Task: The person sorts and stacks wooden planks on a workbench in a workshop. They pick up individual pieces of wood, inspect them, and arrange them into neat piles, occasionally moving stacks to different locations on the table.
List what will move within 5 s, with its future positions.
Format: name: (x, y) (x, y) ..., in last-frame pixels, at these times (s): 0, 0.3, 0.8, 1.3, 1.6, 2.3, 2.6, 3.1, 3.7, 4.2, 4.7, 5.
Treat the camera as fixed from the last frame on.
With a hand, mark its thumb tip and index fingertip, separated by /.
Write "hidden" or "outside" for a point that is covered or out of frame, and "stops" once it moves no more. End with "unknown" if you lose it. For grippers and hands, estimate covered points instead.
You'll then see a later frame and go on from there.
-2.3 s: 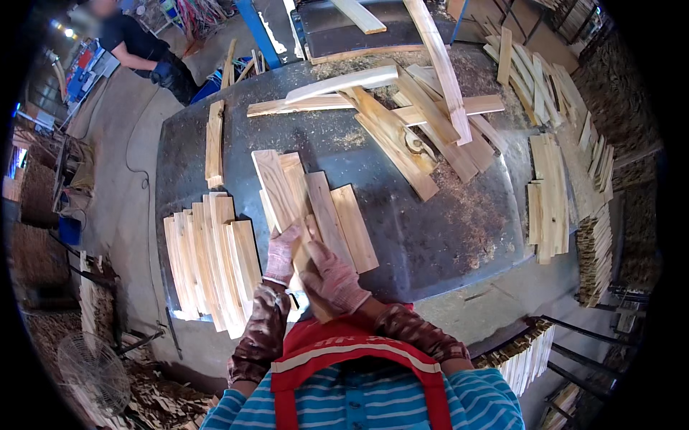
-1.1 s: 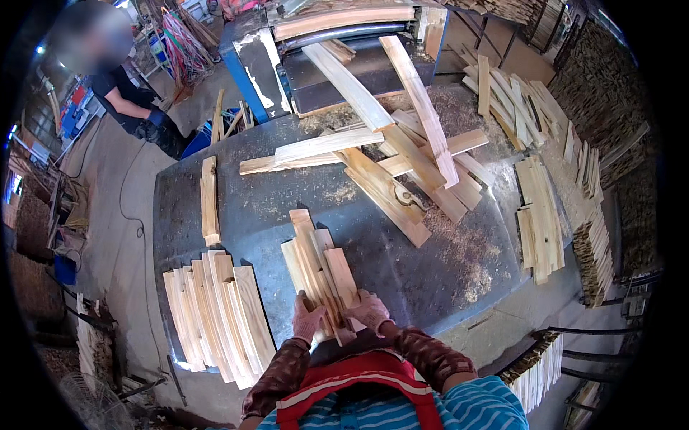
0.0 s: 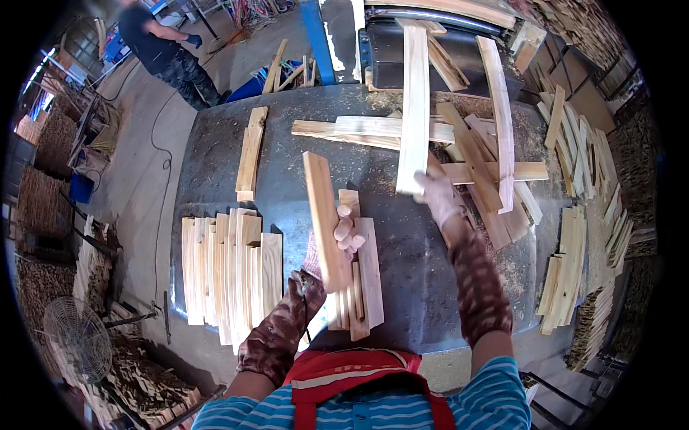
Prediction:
short tan plank: (324, 220) (308, 238) (268, 263) (264, 263) (264, 263) hidden hidden hidden hidden hidden hidden hidden
long pale plank: (413, 110) (399, 212) (402, 236) (316, 243) (280, 283) (286, 269) stops
plank with large dark knot: (442, 184) (442, 184) (442, 184) (442, 184) (431, 186) (313, 238) (241, 183) (240, 138) stops
long plank with dark streak: hidden hidden (463, 51) (463, 51) (463, 51) (463, 51) (417, 101) (415, 135) (321, 176) (324, 208) (278, 187) (225, 132)
long yellowish plank with small knots: hidden hidden hidden hidden hidden (445, 41) (445, 41) (445, 41) (427, 91) (447, 218) (449, 241) (452, 219)
left hand: (325, 217)/(345, 214) (309, 232)/(323, 232) (275, 281)/(258, 267) (308, 273)/(303, 262) (278, 315)/(260, 297) (301, 220)/(307, 217) (224, 180)/(231, 179) (370, 160)/(372, 155) (300, 178)/(307, 174) (328, 217)/(329, 210) (293, 177)/(301, 178) (251, 103)/(261, 97)
right hand: (417, 175)/(417, 173) (406, 271)/(404, 270) (396, 288)/(391, 284) (437, 228)/(457, 204) (436, 237)/(451, 213) (395, 279)/(410, 253) (427, 180)/(433, 174) (420, 225)/(415, 217) (426, 175)/(453, 158) (436, 299)/(457, 281) (446, 291)/(440, 285) (451, 265)/(443, 262)

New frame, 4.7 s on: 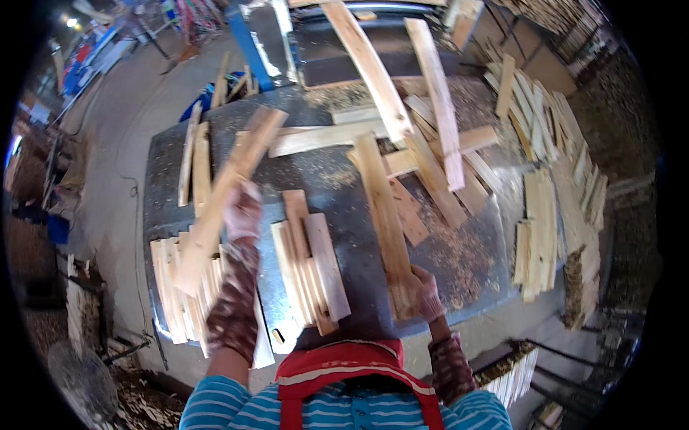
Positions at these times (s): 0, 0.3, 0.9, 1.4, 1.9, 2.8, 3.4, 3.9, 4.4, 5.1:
long plank with dark streak: (229, 199) (174, 154) (174, 162) stops
long yellowish plank with small knots: (384, 226) (385, 202) (311, 184) (270, 205) (277, 219) (312, 226) (247, 269) (243, 264) stops
long pinkish plank: (368, 70) (368, 70) (368, 70) (347, 82) (328, 245) (321, 252) stops
plank with pale face and rough brown back: hidden hidden (357, 33) (357, 33) (357, 33) (357, 33) (357, 33) (357, 33) (350, 120) (350, 139)
brown-streaked plank: hidden hidden (379, 27) (379, 27) (379, 27) (379, 27) (379, 27) (379, 99) (412, 248) (518, 230)
left hand: (235, 188)/(243, 187) (188, 124)/(196, 118) (322, 203)/(340, 204) (272, 210)/(298, 204) (288, 219)/(296, 214) (321, 235)/(327, 227) (250, 313)/(246, 307) (307, 175)/(293, 156) (322, 148)/(337, 124) (317, 154)/(336, 141)
right hand: (405, 274)/(399, 270) (404, 249)/(397, 246) (376, 213)/(375, 207) (364, 166)/(381, 146) (345, 322)/(362, 288) (370, 276)/(339, 274) (375, 216)/(371, 208) (409, 181)/(407, 173) (410, 297)/(434, 277) (521, 272)/(523, 273)

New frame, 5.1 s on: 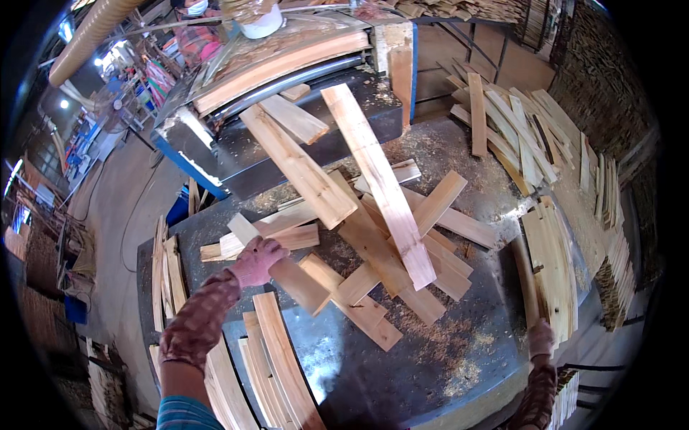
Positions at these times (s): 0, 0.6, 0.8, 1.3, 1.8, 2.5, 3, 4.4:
plank with pale face and rough brown back: (278, 263) (215, 281) (223, 325) (236, 340) (252, 313) (190, 86) stops
brown-streaked plank: (525, 282) (528, 307) stops
light peach plank: (298, 164) (271, 173) (281, 233) (304, 361) (294, 368) (294, 368) (294, 368) hidden
long whitish plank: (293, 118) (293, 118) (293, 118) (293, 118) (293, 118) (293, 118) (277, 194) (313, 366)
plank with uneven edge: (296, 92) (296, 92) (296, 92) (296, 92) (296, 92) (296, 92) (296, 92) (292, 149)
left hand: (268, 269)/(284, 251) (188, 274)/(205, 248) (185, 291)/(212, 284) (188, 320)/(217, 317) (230, 321)/(247, 312) (280, 395)/(259, 389) (271, 384)/(271, 384) (265, 367)/(259, 359)
right hand: (536, 325)/(540, 324) (320, 218)/(328, 212) (338, 286)/(332, 286) (329, 402)/(344, 396) (294, 395)/(298, 381) (235, 310)/(238, 296) (324, 279)/(343, 249) (328, 215)/(346, 189)

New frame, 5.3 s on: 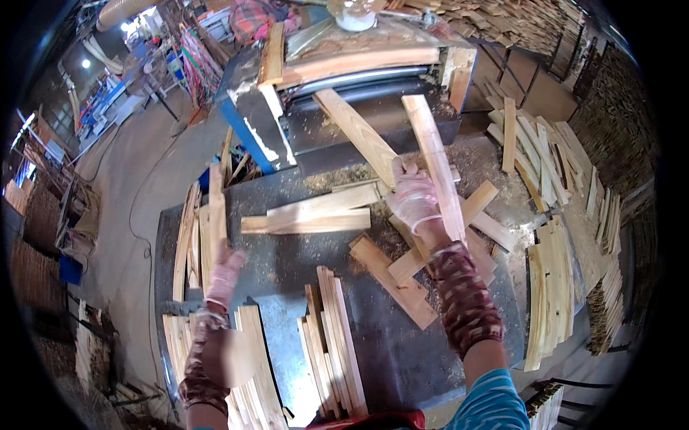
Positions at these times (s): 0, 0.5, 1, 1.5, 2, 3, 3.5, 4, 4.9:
tan grained plank: (358, 134) (316, 289) (339, 335) (342, 335) (352, 358) (352, 358) hidden hidden hidden
short wide knotty plank: (392, 279) (392, 279) (392, 279) (379, 276) (324, 307) (310, 337) (349, 343) (349, 340) (346, 346)
short brown plank: hidden (408, 302) (408, 302) (398, 287) (388, 274) (390, 322) (395, 350) (396, 357) (511, 313)
left hand: (242, 254)/(224, 238) (323, 321)/(323, 308) (336, 350)/(327, 334) (355, 347)/(350, 335) (331, 328)/(341, 318) (297, 351)/(326, 348) (338, 369)/(357, 360) (395, 365)/(397, 357) (350, 363)/(329, 350)
right hand: (396, 190)/(405, 163) (337, 348)/(345, 323) (346, 352)/(348, 338) (386, 307)/(405, 298) (414, 306)/(430, 284) (402, 327)/(382, 328) (400, 365)/(389, 361) (405, 367)/(403, 354) (502, 334)/(511, 324)

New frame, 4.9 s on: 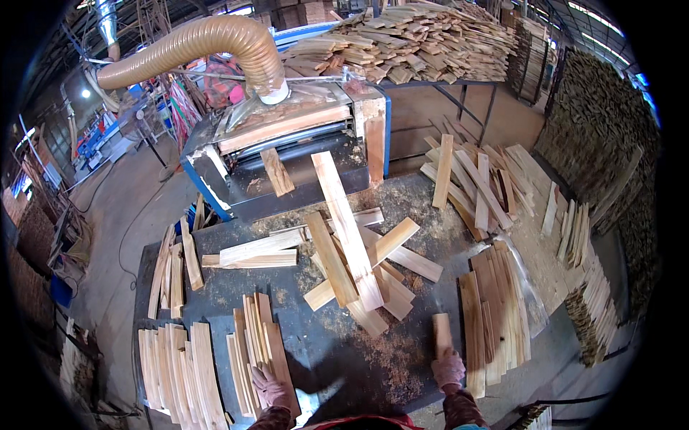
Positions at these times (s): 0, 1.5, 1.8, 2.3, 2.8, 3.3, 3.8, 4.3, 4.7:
short wide knotty plank: (279, 363) (274, 349) hidden hidden hidden hidden hidden hidden hidden
short brown plank: (442, 342) (483, 284) (483, 284) hidden hidden hidden hidden hidden hidden
long pale pink plank: (347, 228) (291, 327) (281, 345) (253, 341) (216, 352) (214, 366) (209, 370) stops
yellow-brown plank: (331, 258) (324, 253) (335, 288) (305, 335) (298, 355) (285, 366) (285, 366) (285, 366) hidden
mottled brown plank: (277, 172) (277, 172) (277, 172) (277, 172) (277, 172) (239, 205) (265, 336) (284, 352) (300, 360)
left hand: (283, 379)/(264, 365) (298, 362)/(295, 359) (284, 363)/(292, 357) (250, 346)/(259, 339) (221, 376)/(218, 369) (210, 400)/(204, 394) (241, 376)/(231, 370) (250, 370)/(244, 372) (266, 383)/(266, 381)
right hand: (439, 363)/(450, 353) (337, 298)/(347, 275) (360, 316)/(343, 315) (335, 384)/(326, 374) (306, 411)/(316, 400) (291, 247)/(305, 220) (308, 384)/(320, 369) (324, 388)/(322, 388) (341, 419)/(343, 419)

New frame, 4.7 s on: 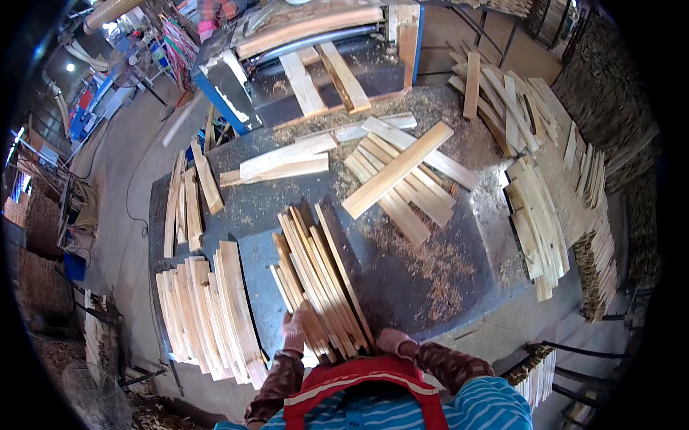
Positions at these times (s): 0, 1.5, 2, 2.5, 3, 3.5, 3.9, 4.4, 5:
mottled brown plank: (344, 274) (338, 261) (349, 229) (349, 229) (349, 229) (339, 272) (329, 271) stops
smooth white plank: (303, 83) (285, 176) (243, 297) (241, 284) (245, 295) stops
pale plank with bark edge: (343, 77) (338, 280) (336, 273) (336, 273) hidden hidden hidden hidden hidden
honey-coloured plank: (398, 169) (398, 169) (400, 163) (397, 173) (372, 238) (301, 248) (260, 253) (255, 246) (259, 251)
long cream plank: (307, 55) (307, 55) (307, 55) (307, 55) (307, 55) (307, 55) (307, 55) (277, 105) (160, 189)
left hand: (300, 307)/(299, 305) (304, 253)/(305, 236) (255, 345)/(259, 352) (250, 301)/(239, 295) (364, 263)/(369, 257) (301, 288)/(307, 279) (267, 270)/(275, 257) (263, 262)/(269, 252) (262, 268)/(270, 277)
right hand: (377, 343)/(378, 342) (378, 336)/(384, 310) (352, 213)/(362, 191) (394, 227)/(414, 208) (375, 293)/(370, 283) (376, 308)/(376, 313) (369, 272)/(369, 268) (342, 176)/(354, 163) (313, 240)/(312, 220)

